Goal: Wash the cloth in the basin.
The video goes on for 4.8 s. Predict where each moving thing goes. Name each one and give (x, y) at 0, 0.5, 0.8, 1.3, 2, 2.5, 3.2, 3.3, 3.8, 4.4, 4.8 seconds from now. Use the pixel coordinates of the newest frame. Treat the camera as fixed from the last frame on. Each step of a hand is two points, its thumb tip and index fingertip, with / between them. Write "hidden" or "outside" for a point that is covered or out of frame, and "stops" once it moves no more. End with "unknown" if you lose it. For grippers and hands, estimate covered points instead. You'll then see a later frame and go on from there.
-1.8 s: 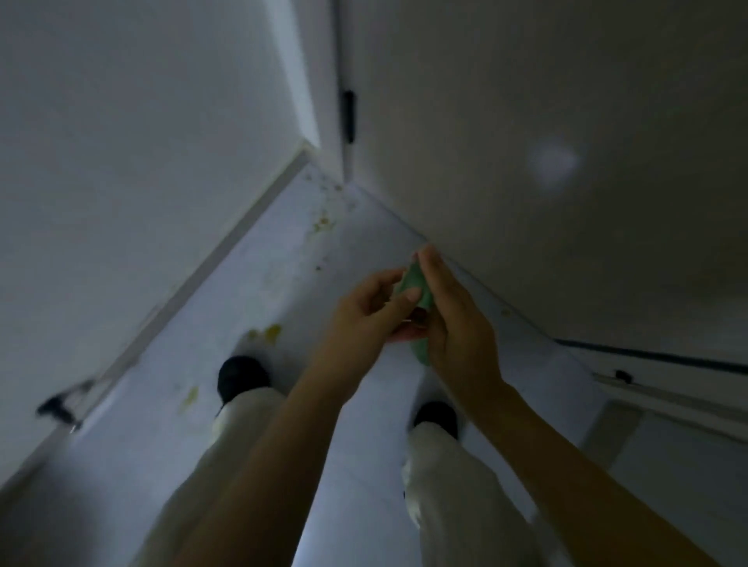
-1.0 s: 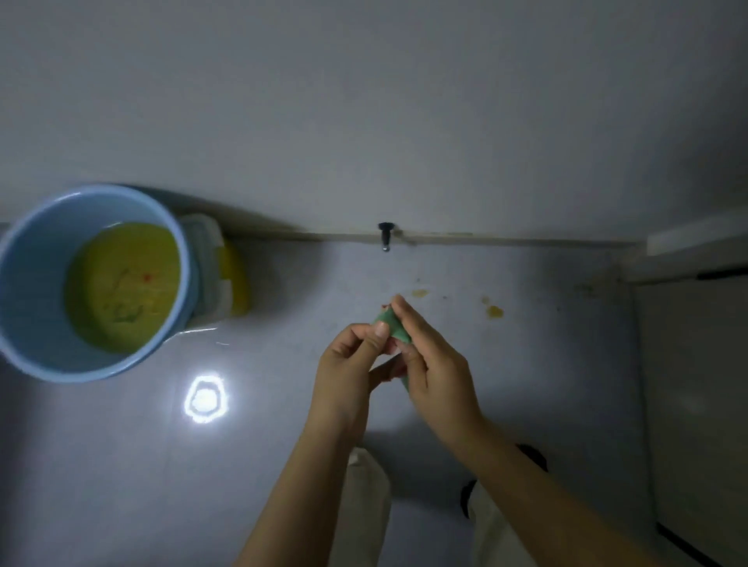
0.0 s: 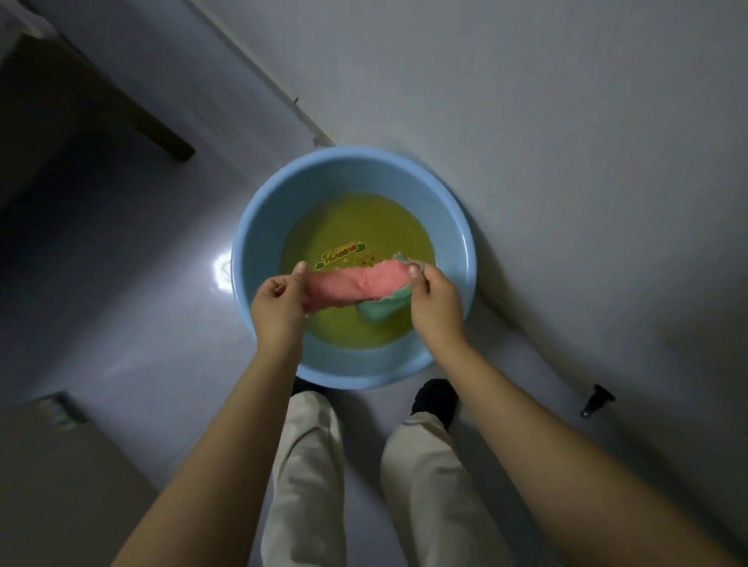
green and pink cloth: (365, 286) (350, 260) (311, 252) (348, 270) (337, 273) (326, 282) (375, 267) (348, 271) (353, 286) (329, 270) (363, 277)
left hand: (303, 263)/(303, 285) (319, 246)/(331, 267) (322, 232)/(326, 242) (313, 243)/(333, 257) (319, 240)/(347, 261) (322, 245)/(339, 264) (317, 239)/(328, 253) (325, 243)/(343, 258) (323, 247)/(349, 271) (332, 249)/(343, 265) (318, 246)/(329, 265)
right hand: (414, 266)/(402, 265) (360, 258)/(375, 248) (314, 223)/(305, 241) (390, 249)/(393, 255) (353, 235)/(344, 264) (334, 249)/(320, 268) (385, 265)/(393, 267) (359, 264)/(353, 274) (376, 242)/(375, 271) (337, 235)/(323, 257) (405, 260)/(414, 274)

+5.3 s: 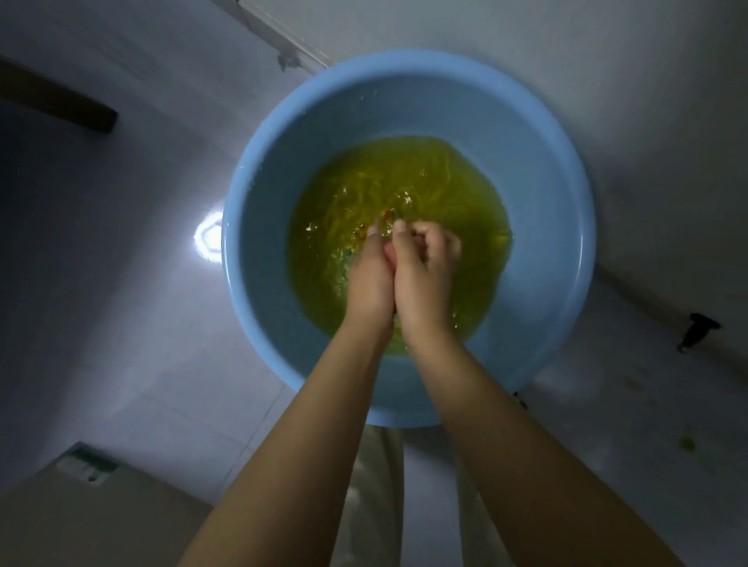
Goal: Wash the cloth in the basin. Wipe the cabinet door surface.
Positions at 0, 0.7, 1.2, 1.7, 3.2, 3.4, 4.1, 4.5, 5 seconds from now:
left hand: (378, 228)/(414, 245) (391, 209)/(436, 235) (377, 227)/(399, 262) (389, 225)/(407, 267) unknown
right hand: (399, 220)/(396, 225) (398, 218)/(386, 241) (400, 219)/(373, 252) (412, 223)/(380, 248) unknown

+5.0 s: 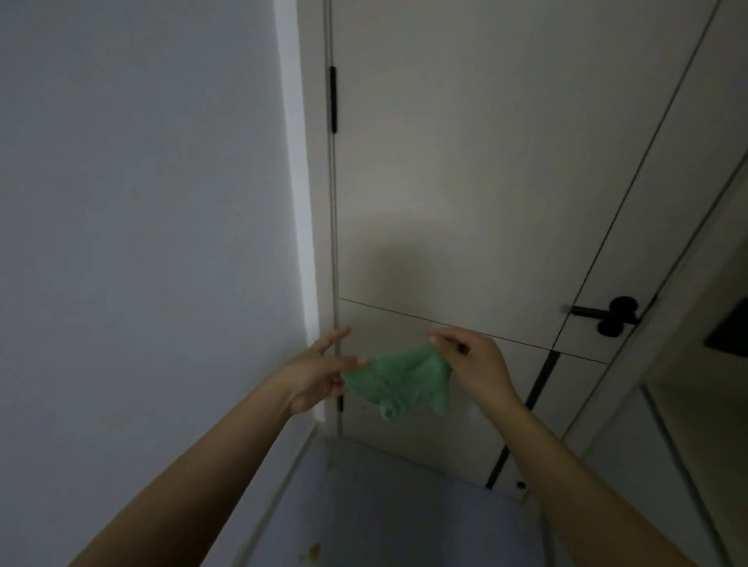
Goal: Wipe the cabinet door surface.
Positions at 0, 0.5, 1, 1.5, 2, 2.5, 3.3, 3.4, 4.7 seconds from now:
green and pink cloth: (400, 379) (443, 251) (518, 126) (534, 41) outside outside outside outside outside
left hand: (365, 365)/(354, 331) (428, 227)/(412, 235) (532, 78)/(521, 91) outside outside outside outside outside outside
right hand: (432, 339)/(426, 331) (468, 236)/(480, 238) (551, 123)/(560, 112) (517, 39)/(540, 1) outside outside outside outside outside

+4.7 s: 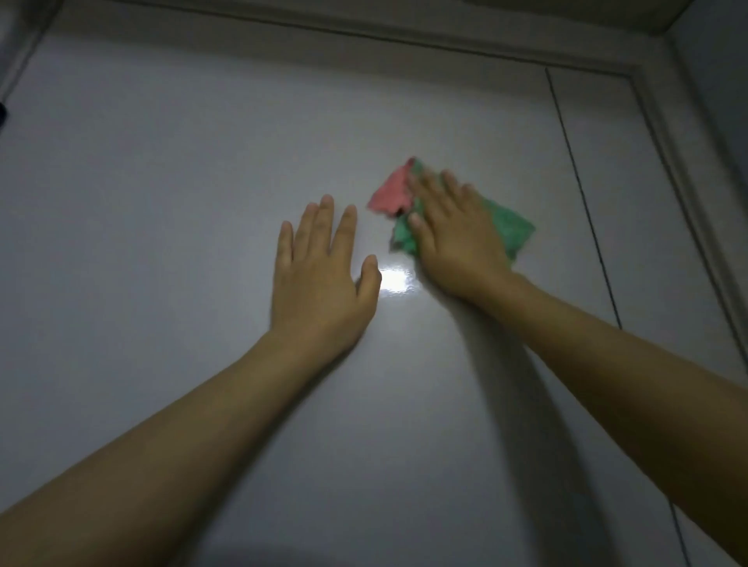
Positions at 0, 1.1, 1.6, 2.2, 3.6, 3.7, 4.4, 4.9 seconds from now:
green and pink cloth: (444, 216) (597, 223) (618, 221) (650, 328) (627, 411) (658, 362) (487, 393) (397, 364)
left hand: (369, 256)/(347, 198) (486, 271)/(461, 218) (517, 295)/(482, 234) (514, 299)/(481, 240) (508, 407)/(468, 339) (477, 415)/(440, 347) (381, 417)/(354, 348) (282, 419)/(268, 348)
right hand: (415, 211)/(418, 169) (572, 210)/(577, 176) (595, 209)/(610, 180) (619, 321)/(617, 276) (602, 414)/(586, 356) (627, 345)/(633, 301) (451, 408)/(444, 345) (369, 380)/(356, 321)

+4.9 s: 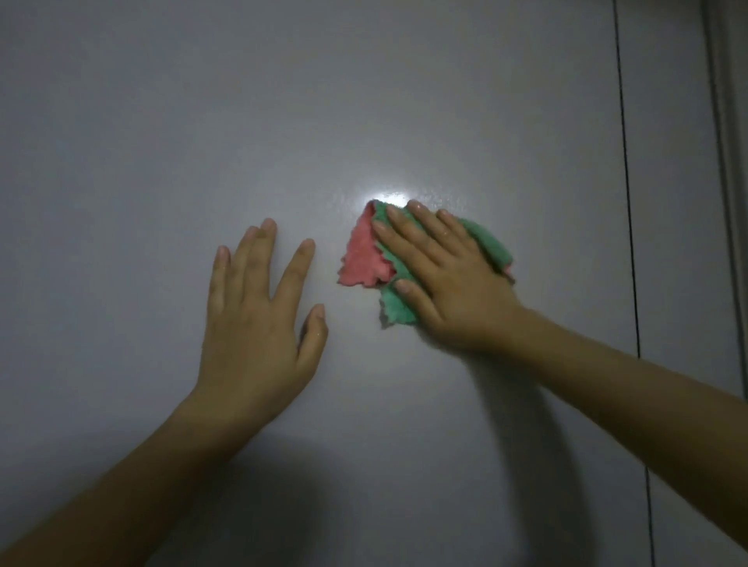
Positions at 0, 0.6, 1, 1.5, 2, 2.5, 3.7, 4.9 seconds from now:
green and pink cloth: (421, 261) (371, 224) (250, 283) (128, 292) (90, 322) (126, 306) (533, 341) (697, 529)
left hand: (319, 299)/(300, 238) (155, 313)/(138, 242) (57, 343)/(39, 270) outside outside outside (403, 404)/(379, 334) (589, 448)/(565, 388)
right hand: (395, 274)/(384, 219) (333, 227)/(344, 171) (215, 298)/(208, 236) (87, 309)/(80, 241) (47, 342)/(40, 274) (69, 308)/(96, 236) (504, 345)/(506, 293) (664, 514)/(673, 463)

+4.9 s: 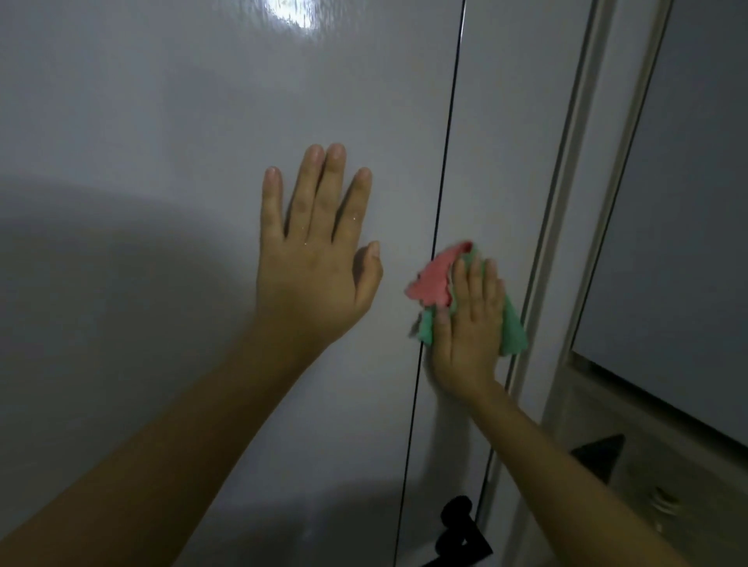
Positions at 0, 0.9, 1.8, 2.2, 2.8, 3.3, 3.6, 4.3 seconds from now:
green and pink cloth: (465, 304) (421, 340) (443, 337) (405, 328) (389, 281) (328, 271) (261, 329) outside
left hand: (369, 231)/(352, 164) (366, 233)/(354, 166) (288, 320)/(272, 259) (291, 324)/(272, 260) (190, 339)/(146, 278) (135, 356)/(102, 290) (36, 381)/outside outside
right hand: (442, 295)/(464, 251) (400, 339)/(418, 293) (418, 329)/(438, 284) (382, 324)/(394, 274) (367, 267)/(407, 231) (292, 256)/(341, 214) (230, 334)/(227, 271) outside

